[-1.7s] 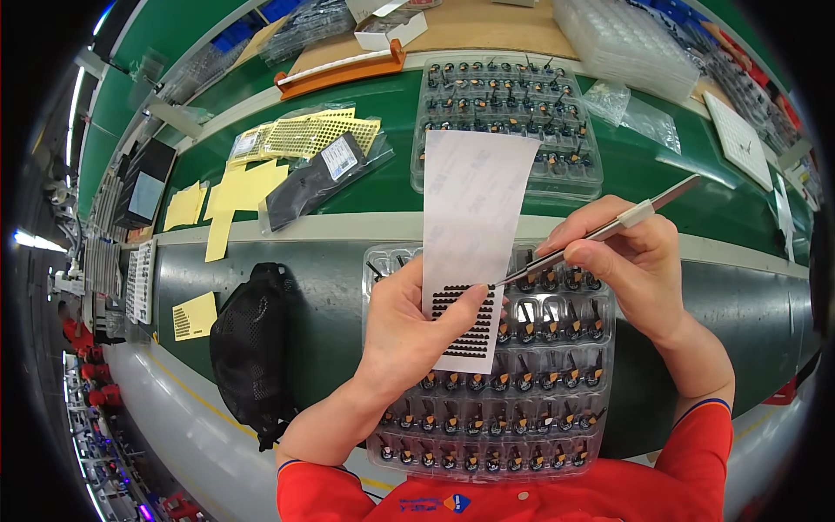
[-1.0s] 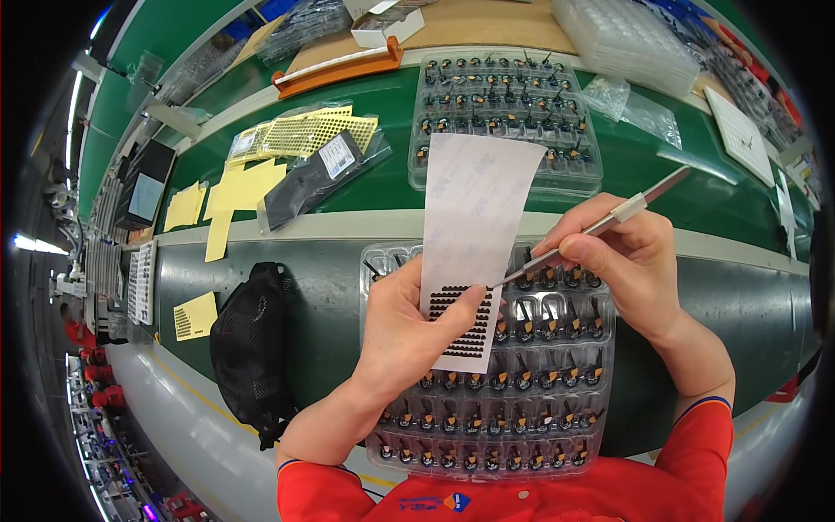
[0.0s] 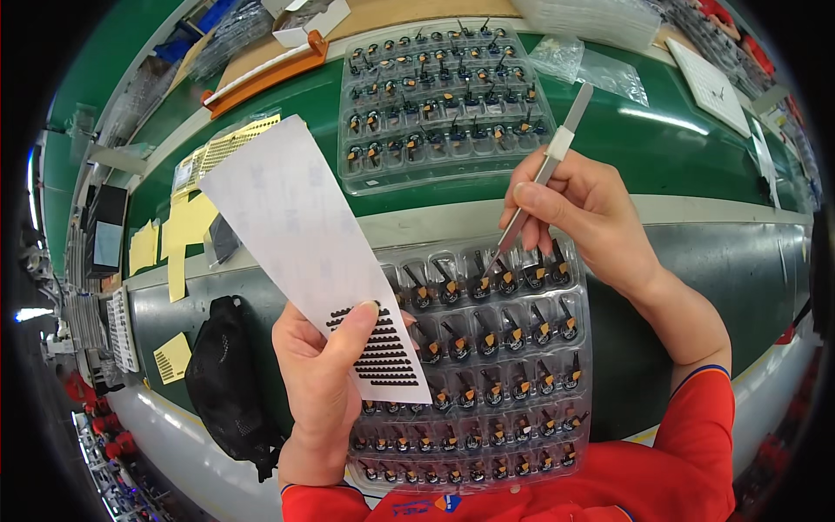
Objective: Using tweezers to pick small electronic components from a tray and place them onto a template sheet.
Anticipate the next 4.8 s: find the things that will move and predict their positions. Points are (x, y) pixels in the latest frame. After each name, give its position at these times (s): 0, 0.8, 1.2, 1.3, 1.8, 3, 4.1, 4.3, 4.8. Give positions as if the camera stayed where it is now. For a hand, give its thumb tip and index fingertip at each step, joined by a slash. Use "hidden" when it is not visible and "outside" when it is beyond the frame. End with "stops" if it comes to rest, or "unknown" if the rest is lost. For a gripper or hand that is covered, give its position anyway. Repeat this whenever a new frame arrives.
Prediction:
white backing sheet with black adhesive dots: (324, 261) (331, 254) (329, 250) (324, 255) (249, 266) (263, 283) stops
metal tweezers with tape band: (545, 172) (542, 191) (534, 189) (530, 186) (537, 169) (538, 195) (538, 196) (541, 198) (546, 203)
left hand: (365, 306)/(365, 280) (368, 299)/(369, 275) (364, 300)/(366, 273) (359, 307)/(361, 276) (280, 280)/(281, 251) (292, 300)/(291, 269) stops
right hand: (525, 186)/(518, 198) (524, 204)/(517, 210) (518, 197)/(512, 203) (516, 193)/(509, 198) (519, 183)/(514, 193) (519, 209)/(516, 213) (517, 218)/(515, 220) (520, 218)/(517, 221) (521, 227)/(516, 229)

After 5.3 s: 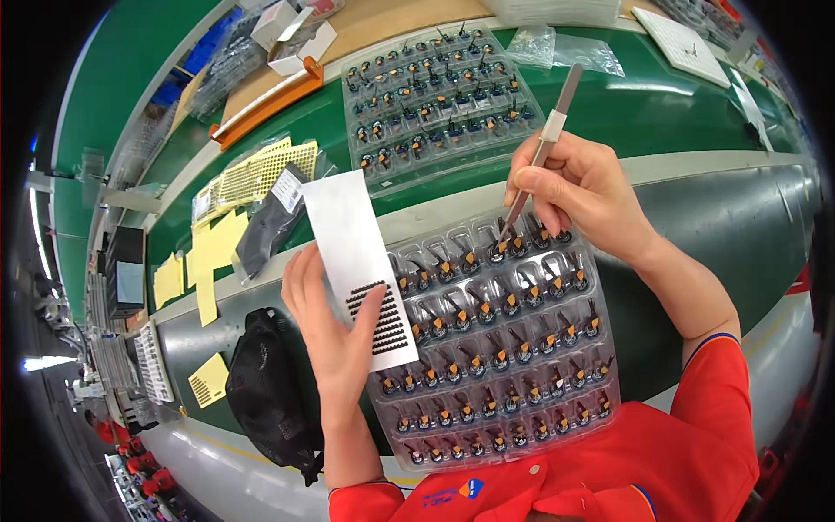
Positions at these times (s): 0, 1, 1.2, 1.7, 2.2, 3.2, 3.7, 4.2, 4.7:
metal tweezers with tape band: (541, 154) (546, 182) (546, 181) (541, 190) (541, 196) (560, 199) (539, 188) stops
small black component with orange tab: (497, 251) (482, 293) (482, 293) (485, 299) (487, 308) (482, 301) (480, 278) (486, 286) (479, 283)
left hand: (370, 288)/(334, 251) (490, 317)/(479, 278) (487, 318)/(476, 281) (473, 291)/(482, 280) (479, 293)/(483, 297) (471, 287)/(475, 289) (483, 298)/(471, 274) (491, 311)/(476, 274) (484, 309)/(472, 268)
right hand: (524, 175)/(522, 179) (526, 213)/(517, 212) (524, 209)/(517, 211) (522, 212)/(517, 218) (523, 222)/(515, 227) (548, 203)/(535, 217) (536, 172)/(523, 190) stops

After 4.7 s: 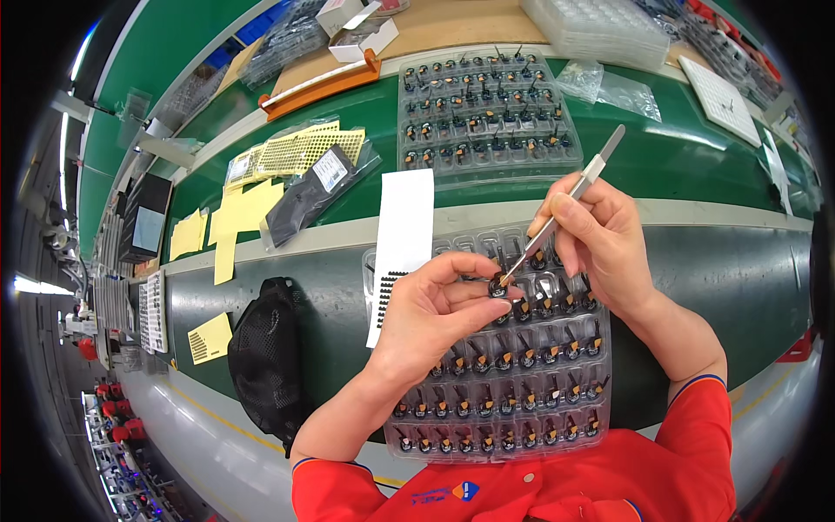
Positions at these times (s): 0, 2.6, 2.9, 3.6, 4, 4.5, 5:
metal tweezers with tape band: (569, 201) hidden hidden hidden (568, 208) (599, 224) (583, 225)

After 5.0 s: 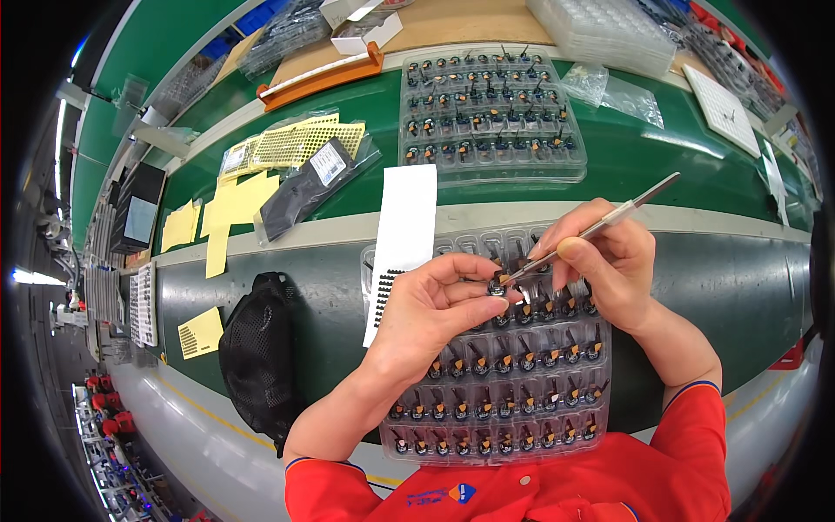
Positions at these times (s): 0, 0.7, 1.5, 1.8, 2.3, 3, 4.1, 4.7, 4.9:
white backing sheet with black adhesive dots: (404, 252) (404, 252) (404, 258) (405, 261) (367, 250) (360, 253) (414, 255) (420, 271) (422, 275)
metal tweezers with tape band: (592, 230) (550, 245) (543, 249) (537, 253) (603, 165) (617, 216) (769, 328) hidden hidden
clear plastic tray of black components: (492, 359) (492, 359) (492, 359) (492, 359) (492, 359) (502, 341) (519, 351) stops
small black component with orange tab: (498, 284) (510, 293) (521, 265) (520, 265) (520, 265) (564, 261) (561, 272) stops
left hand: (499, 305)/(496, 273) (505, 318)/(509, 280) (396, 223)/(382, 197) (397, 234)/(387, 206) (351, 242)/(339, 213) (359, 237)/(373, 226) (391, 242)/(381, 213) (353, 193)/(346, 165) (337, 239)/(325, 175)
right hand: (569, 240)/(559, 239) (533, 272)/(530, 258) (536, 259)/(540, 246) (534, 262)/(532, 249) (582, 187)/(578, 172) (608, 228)/(596, 225) (739, 314)/(727, 229) unknown

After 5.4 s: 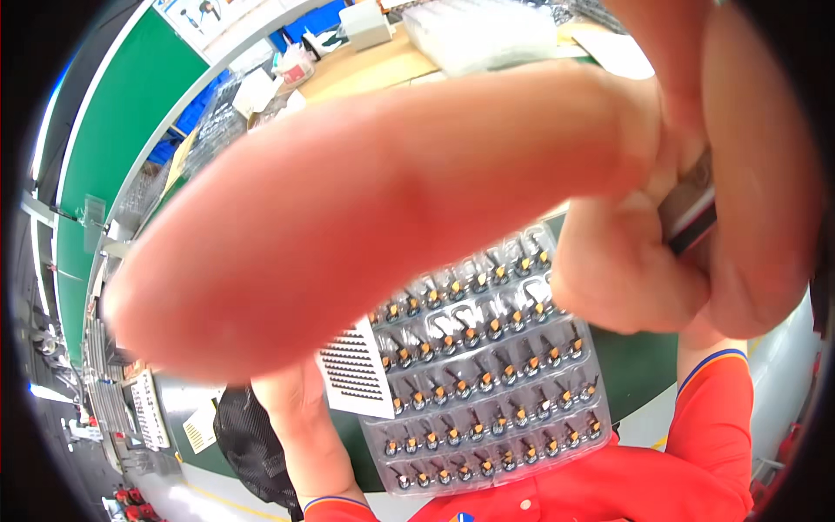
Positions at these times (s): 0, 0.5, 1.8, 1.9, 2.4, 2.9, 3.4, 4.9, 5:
white backing sheet with black adhesive dots: (346, 337) (378, 295) (354, 326) (354, 326) (356, 330) (355, 329) (355, 330) (394, 321) (397, 321)
metal tweezers with tape band: (691, 209) (509, 167) (505, 212) (504, 213) (499, 213) (513, 212) (520, 203) (493, 275) (493, 275)
left hand: (278, 306)/(267, 273) (357, 271)/(349, 256) (352, 337)/(335, 318) (352, 337)/(335, 318) (354, 340)/(337, 321) (354, 341)/(337, 322) (352, 339)/(336, 320) (414, 344)/(388, 298) (415, 344)/(389, 296)
right hand: (564, 125)/(457, 51) (469, 191)/(452, 179) (484, 228)/(476, 240) (484, 228)/(477, 238) (481, 223)/(476, 234) (489, 222)/(485, 233) (495, 206)/(488, 217) (474, 302)/(461, 295) (473, 303)/(460, 295)

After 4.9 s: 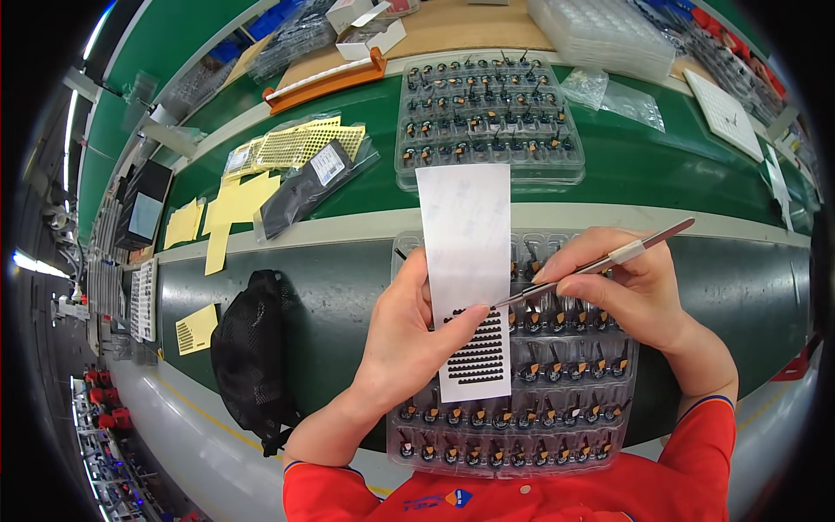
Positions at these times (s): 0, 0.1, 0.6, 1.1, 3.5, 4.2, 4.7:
white backing sheet with black adhesive dots: (468, 278) (471, 279) (472, 281) (403, 274) hidden (398, 285) (397, 285)
metal tweezers with tape band: (595, 266) (595, 266) (591, 241) (578, 186) (565, 188) (566, 191) (614, 263)
left hand: (483, 309)/(468, 252) (484, 309)/(470, 251) (485, 309)/(471, 250) (422, 306)/(390, 247) unknown
right hand: (567, 286)/(558, 274) (566, 286)/(557, 274) (577, 248)/(565, 249) (571, 186)/(568, 191) (552, 198)/(556, 203) (553, 204)/(556, 207) (577, 267)/(586, 256)

